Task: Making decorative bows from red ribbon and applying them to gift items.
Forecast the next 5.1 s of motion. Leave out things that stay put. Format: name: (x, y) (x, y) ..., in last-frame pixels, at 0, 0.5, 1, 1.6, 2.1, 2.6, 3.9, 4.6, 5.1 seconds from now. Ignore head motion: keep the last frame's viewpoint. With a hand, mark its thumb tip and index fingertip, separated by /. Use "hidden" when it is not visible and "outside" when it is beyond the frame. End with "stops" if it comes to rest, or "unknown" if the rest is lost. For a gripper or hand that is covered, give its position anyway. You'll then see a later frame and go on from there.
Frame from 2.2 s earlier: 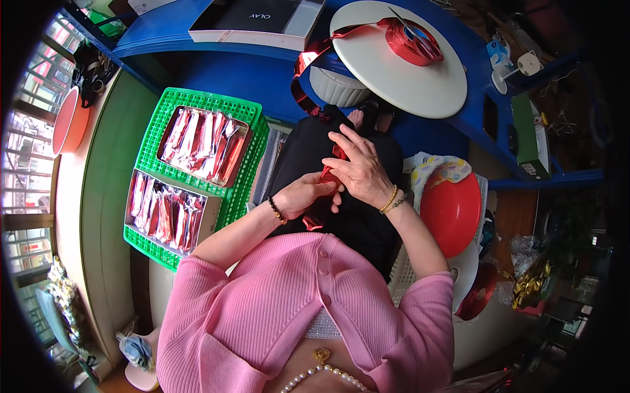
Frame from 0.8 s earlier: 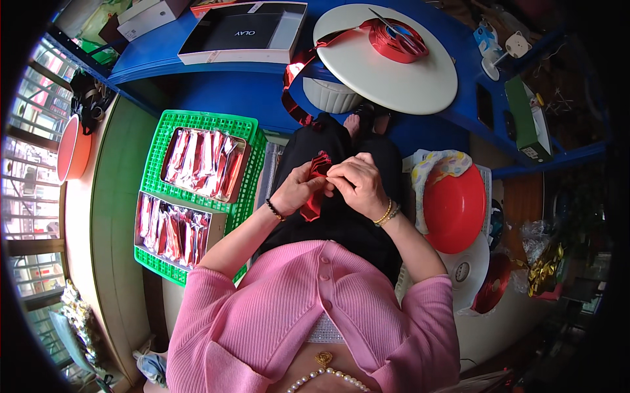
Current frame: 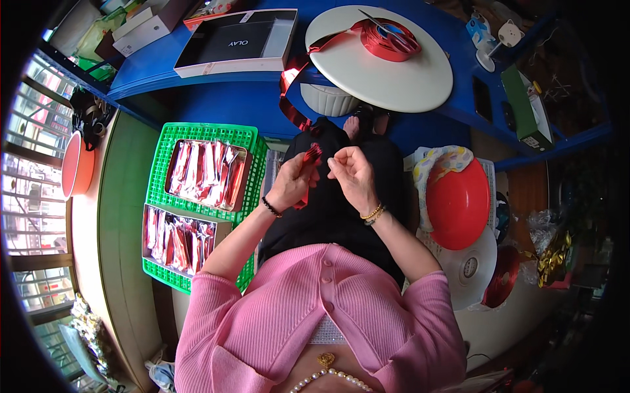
folded red ribbon bow: (308, 172) (320, 162) (317, 185) (326, 193) (322, 200) (326, 189) (318, 157) (316, 153) (322, 128)
left hand: (313, 168)/(317, 164) (312, 169)/(313, 144) (323, 183)/(332, 173) (335, 179)/(343, 179) (333, 182)/(338, 185) (333, 174)/(339, 173) (313, 143)/(322, 138) (300, 134)/(310, 132) (297, 97)/(297, 96)
right hand: (329, 162)/(335, 158) (315, 148)/(317, 155) (321, 173)/(326, 166) (336, 164)/(335, 150) (335, 174)/(325, 161) (336, 168)/(337, 164) (325, 163)/(322, 169) (316, 172)/(327, 160) (331, 145)/(336, 146)

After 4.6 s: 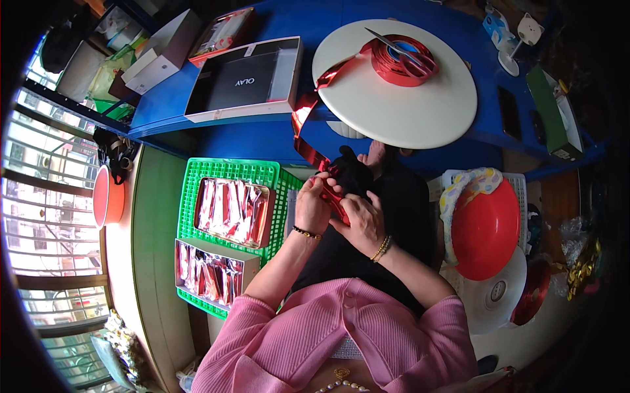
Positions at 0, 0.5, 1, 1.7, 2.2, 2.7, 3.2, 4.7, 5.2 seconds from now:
folded red ribbon bow: (333, 197) (337, 172) (353, 176) (359, 182) (364, 179) (355, 174) (348, 172) (339, 195) (326, 186)
clear plastic sleeve: hidden hidden hidden (271, 85) (253, 70) (309, 134) (318, 144) (330, 182) (322, 179)
left hand: (316, 177)/(326, 174) (307, 143)/(308, 138) (266, 97)/(265, 98) (261, 87)/(264, 87) (256, 79)/(255, 81) (306, 148)/(311, 151) (329, 164)/(331, 163) (333, 165)/(352, 173) (331, 185)/(344, 186)
right hand: (334, 217)/(344, 206) (346, 189)/(352, 191) (358, 194)/(365, 194) (365, 200)/(371, 200) (370, 197)/(377, 197) (365, 191)/(372, 189) (359, 190)/(365, 190) (352, 210)/(350, 203) (343, 209)/(341, 204)

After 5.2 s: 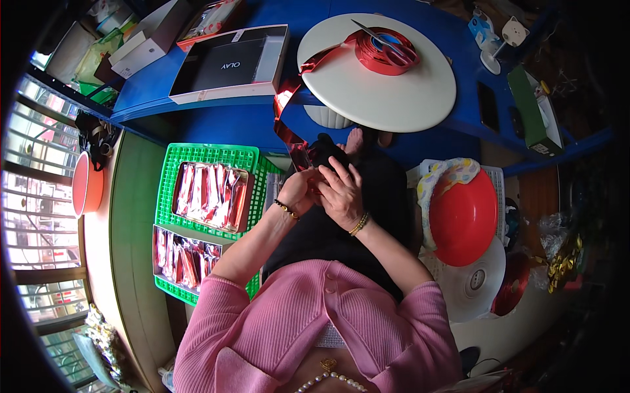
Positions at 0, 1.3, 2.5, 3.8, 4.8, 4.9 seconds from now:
folded red ribbon bow: (306, 167) (322, 166) (315, 172) stops
clear plastic sleeve: (302, 160) (322, 166) (316, 175) stops
left hand: (311, 167)/(324, 168) (316, 186)/(319, 192) (307, 191)/(309, 195) (306, 215)/(312, 204) (309, 205)/(305, 207) (308, 204)/(302, 205)
right hand: (323, 190)/(321, 184) (325, 191)/(324, 194) (434, 189)/(435, 186) (330, 206)/(328, 202) (322, 199)/(333, 204) (323, 197)/(335, 203)

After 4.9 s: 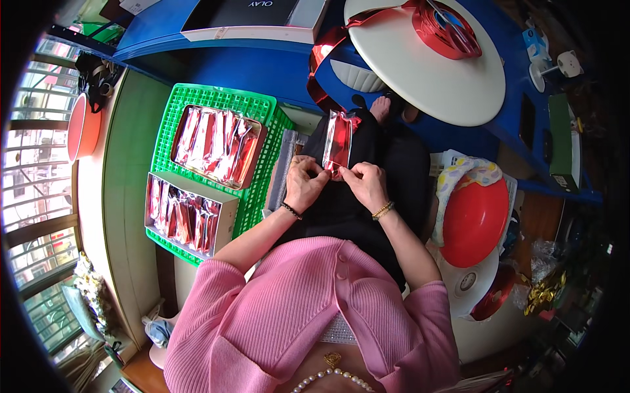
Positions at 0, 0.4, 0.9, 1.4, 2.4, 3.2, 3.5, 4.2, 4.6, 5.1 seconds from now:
folded red ribbon bow: (339, 142) (332, 144) (246, 123) (198, 131) hidden hidden hidden hidden hidden hidden
clear plastic sleeve: (338, 142) (331, 144) (246, 123) (198, 131) hidden hidden hidden hidden hidden hidden
red-handled scissors: (448, 22) (448, 22) (448, 22) (448, 22) (451, 24) (446, 50) (447, 31) (431, 18) (428, 18) (439, 18)
roll of red ribbon: (445, 30) (445, 30) (445, 30) (445, 30) (445, 30) (426, 38) (447, 25) (442, 25) (435, 28) (437, 33)
length of red ribbon: (313, 82) (313, 82) (313, 82) (313, 82) (322, 88) (304, 146) (332, 116) (344, 44) (310, 99) (313, 124)
left hand: (324, 173)/(317, 172) (332, 169)/(314, 170) (248, 150)/(248, 148) (217, 125)/(206, 120) (383, 28)/(370, 10) (231, 256)/(227, 252) (331, 70)/(325, 44) (337, 49)/(338, 48) (325, 108)/(305, 81) (311, 138)/(311, 139)
right hand: (343, 169)/(354, 177) (350, 179)/(353, 179) (444, 173)/(446, 169) (471, 190)/(448, 188) (466, 50)/(469, 43) (451, 81)/(456, 77) (455, 64)/(465, 51) (445, 48)/(452, 32) (444, 48)/(449, 33) (453, 46)/(458, 32)

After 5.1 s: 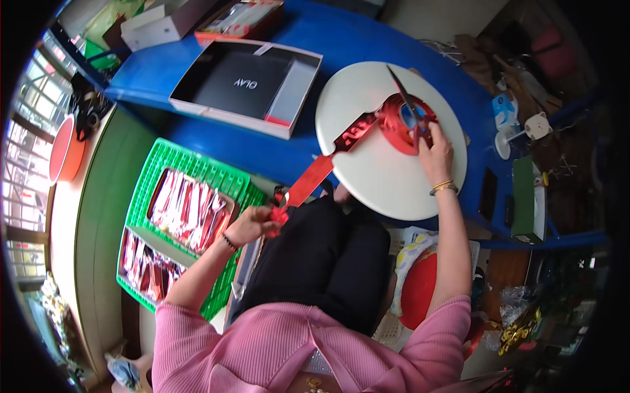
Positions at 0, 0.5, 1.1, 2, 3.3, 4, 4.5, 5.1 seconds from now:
red-handled scissors: (411, 110) (408, 115) (403, 128) (372, 235) (425, 121) (439, 136) stops
length of red ribbon: (282, 209) (279, 213) (324, 169) (322, 177) (287, 166) (292, 192) (328, 197) (252, 96)
left hand: (280, 225)/(279, 225) (269, 234)/(265, 220) (333, 164)/(328, 165) (332, 172)/(334, 173) (296, 159)/(298, 162) (295, 169)/(303, 173) (333, 225)/(331, 225) (275, 63)/(301, 104)
right hand: (421, 137)/(427, 122) (416, 145)/(426, 129) (411, 161)/(420, 145) (375, 250)/(377, 253) (425, 143)/(437, 134) (292, 234)/(301, 232) (333, 201)/(335, 189) (275, 203)/(286, 188)

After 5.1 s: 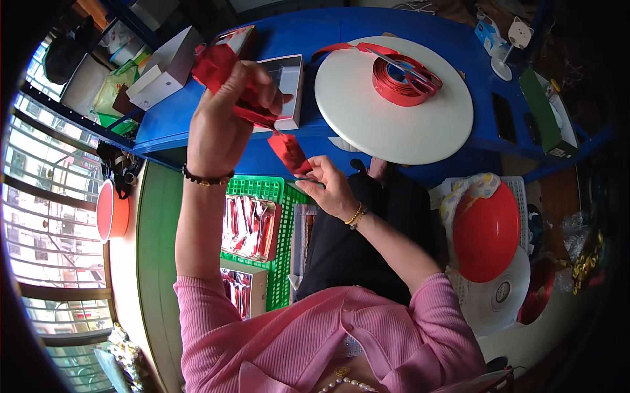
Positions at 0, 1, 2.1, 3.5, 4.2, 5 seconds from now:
length of red ribbon: (241, 96) (329, 152) (297, 131) (240, 116) (251, 121) (293, 144)
left hand: (235, 64)/(261, 81) (347, 161)/(349, 163) (305, 117)/(319, 142) (216, 88)/(247, 95) (237, 92)/(262, 96) (300, 135)/(317, 140)
right hand: (299, 182)/(305, 167) (337, 137)/(337, 135) (323, 201)/(314, 147) (322, 199)/(315, 191) (317, 204)/(312, 184) (320, 188)/(319, 166)

